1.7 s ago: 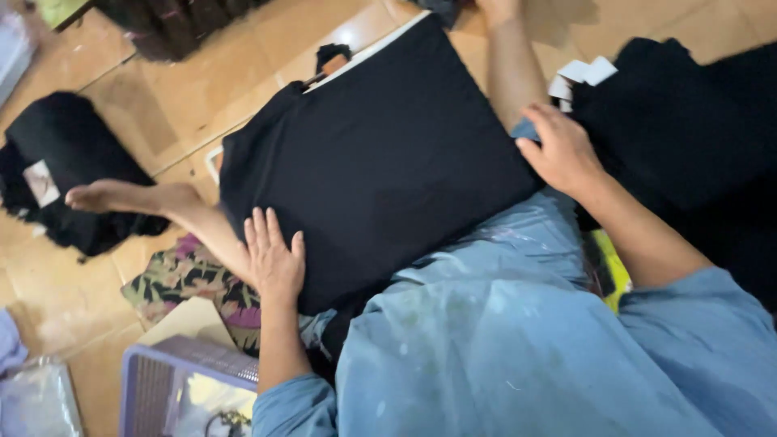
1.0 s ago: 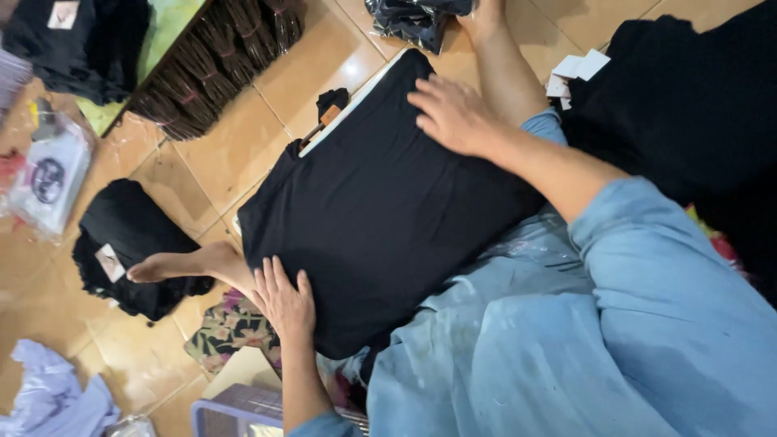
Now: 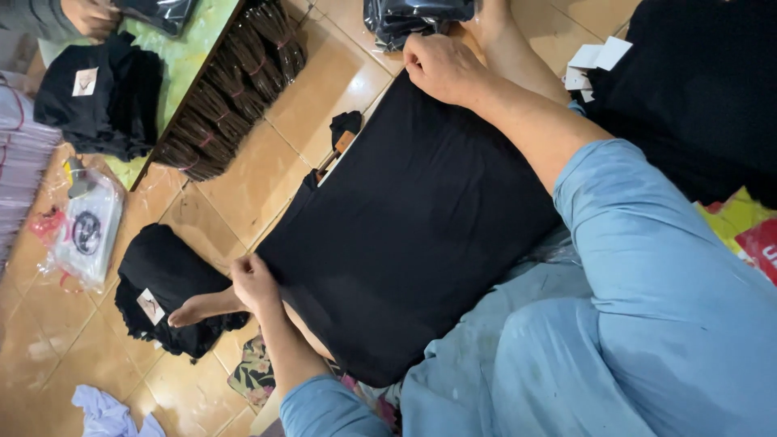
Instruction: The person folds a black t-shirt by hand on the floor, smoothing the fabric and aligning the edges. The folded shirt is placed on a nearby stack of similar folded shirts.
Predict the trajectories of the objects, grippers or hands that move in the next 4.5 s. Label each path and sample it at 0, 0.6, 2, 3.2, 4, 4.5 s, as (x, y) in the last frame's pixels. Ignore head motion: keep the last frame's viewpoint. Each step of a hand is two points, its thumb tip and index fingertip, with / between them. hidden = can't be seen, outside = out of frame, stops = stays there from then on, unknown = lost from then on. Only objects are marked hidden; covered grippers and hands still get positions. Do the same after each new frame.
black t-shirt: (407, 225) (413, 227) (405, 249) (411, 206) (405, 238) (414, 240)
left hand: (253, 257)/(257, 261) (257, 256)/(247, 271) (314, 311)/(322, 306) (316, 313)/(323, 310) (309, 312)/(314, 307) (308, 314)/(311, 313)
right hand: (413, 60)/(416, 67) (428, 73)/(423, 67) (314, 226)/(325, 215) (257, 242)/(249, 201) (456, 206)/(436, 202) (499, 94)/(497, 101)

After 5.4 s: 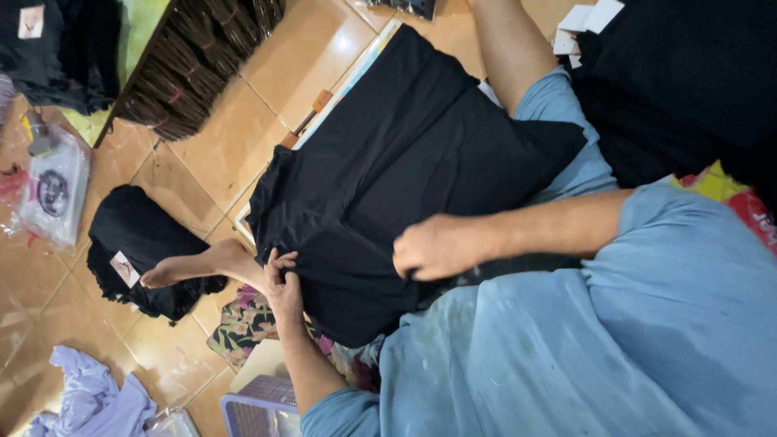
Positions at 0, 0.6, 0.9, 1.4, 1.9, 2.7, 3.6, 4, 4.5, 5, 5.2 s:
black t-shirt: (401, 188) (399, 187) (400, 186) (399, 187) (402, 187) (403, 187) (399, 187) (374, 195) (377, 188) stops
left hand: (292, 276)/(292, 268) (290, 269)/(292, 264) (289, 265)/(294, 254) (289, 266)/(294, 261) (287, 264)/(295, 258) (279, 252)/(285, 255) (285, 247)/(282, 243) (307, 337)/(313, 339) (370, 336)/(374, 339) (358, 346)/(360, 344) (361, 341)/(361, 343)
right hand: (419, 276)/(409, 270) (493, 107)/(490, 94) (480, 112)/(482, 105) (520, 103)/(509, 96) (518, 69)/(523, 74) (484, 35)/(495, 54) (482, 30)/(478, 14) (444, 133)/(430, 125) (400, 251)/(384, 238) stops

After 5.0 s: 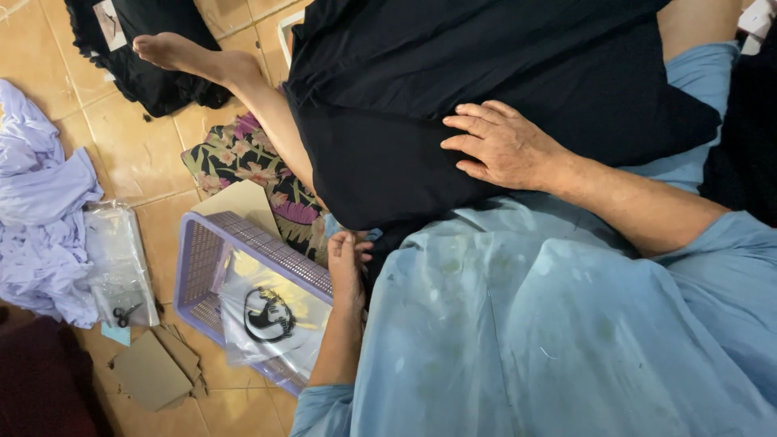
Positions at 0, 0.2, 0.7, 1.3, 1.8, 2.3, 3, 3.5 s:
black t-shirt: (474, 87) (478, 86) (473, 93) (480, 93) (481, 97) (485, 102) (517, 102) (506, 104)
left hand: (351, 237)/(353, 236) (355, 234)/(354, 236) (365, 232)/(366, 238) (382, 255)/(374, 249) (374, 276)/(372, 267) unknown
right hand: (457, 165)/(448, 144) (456, 165)/(447, 144) (454, 164)/(445, 143) (457, 167)/(446, 145) (463, 210)/(452, 174) (666, 144)/(646, 124) outside/(722, 27) (701, 10)/outside

